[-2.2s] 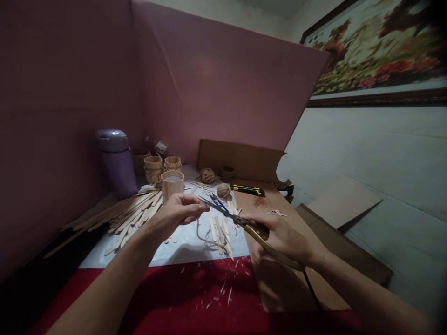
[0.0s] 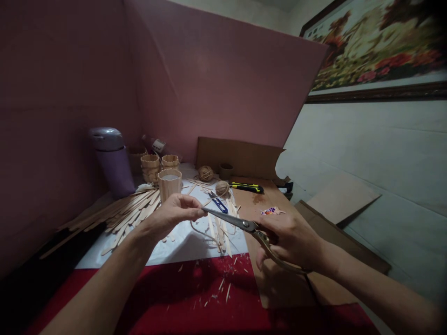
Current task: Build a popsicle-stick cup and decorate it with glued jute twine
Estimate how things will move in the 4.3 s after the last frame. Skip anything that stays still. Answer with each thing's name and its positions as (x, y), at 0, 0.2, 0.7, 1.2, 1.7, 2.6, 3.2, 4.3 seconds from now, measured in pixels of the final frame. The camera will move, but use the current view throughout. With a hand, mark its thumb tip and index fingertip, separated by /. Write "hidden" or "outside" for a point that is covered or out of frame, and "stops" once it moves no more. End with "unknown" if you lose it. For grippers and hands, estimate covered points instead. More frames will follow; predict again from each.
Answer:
gold-handled scissors: (254, 231) (255, 231) (225, 209) (210, 204) (221, 210) stops
piece of jute twine: (196, 230) (196, 230) (196, 229) (203, 216) (202, 202) (215, 207) (213, 201) (212, 200)
plain popsicle-stick cup: (170, 184) (170, 184) (170, 184) (170, 184) (170, 184) (171, 187) (194, 194) (207, 208)
left hand: (206, 213)/(204, 216) (206, 214)/(204, 217) (204, 202)/(203, 204) (200, 197)/(200, 198) (198, 194)/(197, 196) (177, 191)/(162, 174) (192, 191)/(193, 184) (208, 205)/(211, 188)
right hand: (264, 240)/(262, 237) (268, 238)/(254, 230) (232, 216)/(228, 212) (216, 208)/(214, 207) (199, 199)/(207, 210) (212, 201)/(216, 211) (217, 199)/(217, 206) (217, 202)/(221, 209)

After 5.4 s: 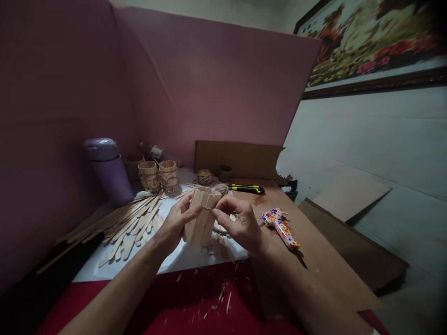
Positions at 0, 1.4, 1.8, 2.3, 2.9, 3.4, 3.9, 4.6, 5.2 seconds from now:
piece of jute twine: (208, 209) (197, 204) (195, 209) (201, 223) (229, 231) (235, 234) (221, 225) (202, 212) (197, 204)
plain popsicle-stick cup: (200, 217) (195, 218) (192, 222) (196, 232) (216, 263) (218, 257) (209, 213) (204, 211) (196, 217)
left hand: (203, 206)/(208, 194) (183, 198)/(205, 198) (181, 197)/(206, 203) (188, 206)/(212, 212) (220, 263)/(226, 236) (232, 266)/(235, 236) (218, 227)/(218, 203) (207, 218)/(201, 192) (210, 208)/(197, 190)
right hand: (213, 211)/(218, 219) (215, 206)/(216, 207) (213, 208)/(213, 207) (217, 213)/(214, 214) (219, 211)/(215, 213) (225, 200)/(210, 194) (215, 219)/(204, 226) (216, 228)/(203, 219) (211, 225)/(198, 215)

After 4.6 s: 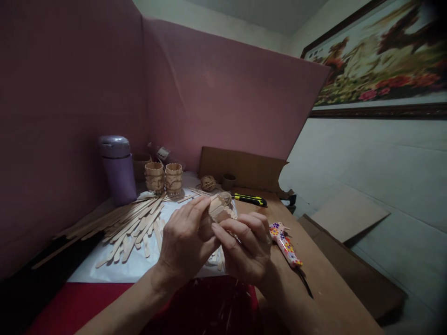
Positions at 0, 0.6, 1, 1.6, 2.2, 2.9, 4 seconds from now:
piece of jute twine: (212, 220) (207, 210) (215, 214) (215, 207) (212, 209) (212, 211) (218, 212)
plain popsicle-stick cup: (217, 219) (206, 224) (207, 226) (213, 221) (210, 225) stops
left hand: (214, 226)/(212, 199) (218, 216)/(205, 196) (216, 210)/(207, 197) (212, 207)/(209, 194) (209, 212)/(208, 210) (206, 211)/(210, 213) (205, 202)/(197, 193)
right hand: (225, 237)/(214, 227) (222, 234)/(210, 222) (235, 213)/(233, 196) (224, 207)/(224, 196) (222, 209)/(221, 197) (220, 210)/(219, 198) (224, 210)/(224, 198)

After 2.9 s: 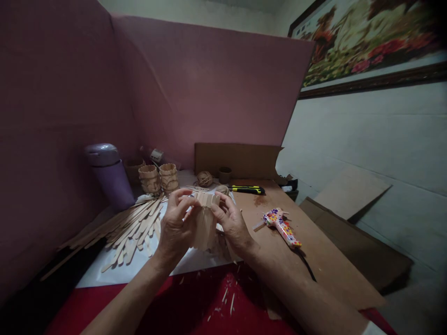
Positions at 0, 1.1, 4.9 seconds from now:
left hand: (199, 207)/(202, 208) (197, 198)/(191, 191) (205, 214)/(188, 197)
right hand: (212, 204)/(212, 192) (217, 204)/(217, 192) (136, 187)/(138, 184)

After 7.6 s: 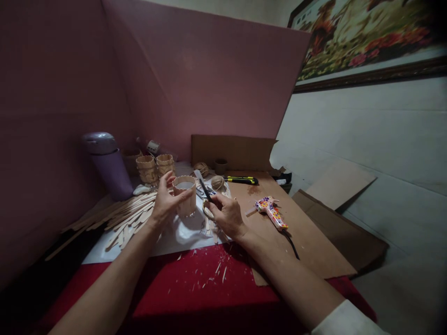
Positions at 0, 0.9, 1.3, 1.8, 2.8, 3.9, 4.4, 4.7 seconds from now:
black pen with clear cap: (205, 189) (204, 189) (205, 189) (204, 189) (205, 189) (205, 190) (198, 196) (197, 198)
left hand: (191, 189)/(174, 173) (185, 184)/(179, 183) (179, 181)/(175, 182) (174, 176)/(179, 181) (193, 196)/(178, 175) (188, 194)/(178, 174) (180, 171)/(187, 172) (194, 179)/(194, 176)
right hand: (206, 203)/(207, 205) (205, 203)/(205, 206) (205, 203)/(205, 206) (205, 203)/(205, 206) (205, 202)/(207, 206) (205, 203)/(206, 206) (199, 211)/(200, 217) (200, 214)/(196, 221)

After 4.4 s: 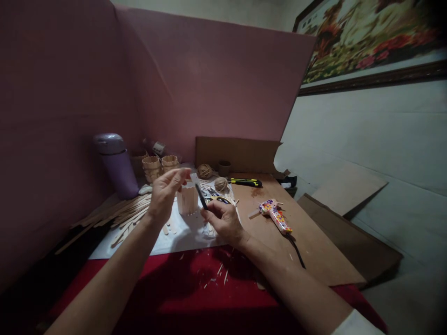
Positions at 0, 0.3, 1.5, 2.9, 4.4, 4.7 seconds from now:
plain popsicle-stick cup: (187, 196) (187, 196) (188, 197) (201, 199) (205, 210) (206, 211)
black pen with clear cap: (201, 196) (200, 197) (226, 203) (237, 205) stops
left hand: (184, 170)/(190, 173) (197, 179)/(198, 176) (184, 206)/(184, 186) (208, 209)/(199, 188) (208, 210)/(209, 195) (208, 210)/(209, 195)
right hand: (202, 211)/(203, 217) (202, 214)/(198, 221) (218, 202)/(214, 195) (220, 200)/(222, 205) (219, 197)/(220, 202) (219, 198)/(220, 202)

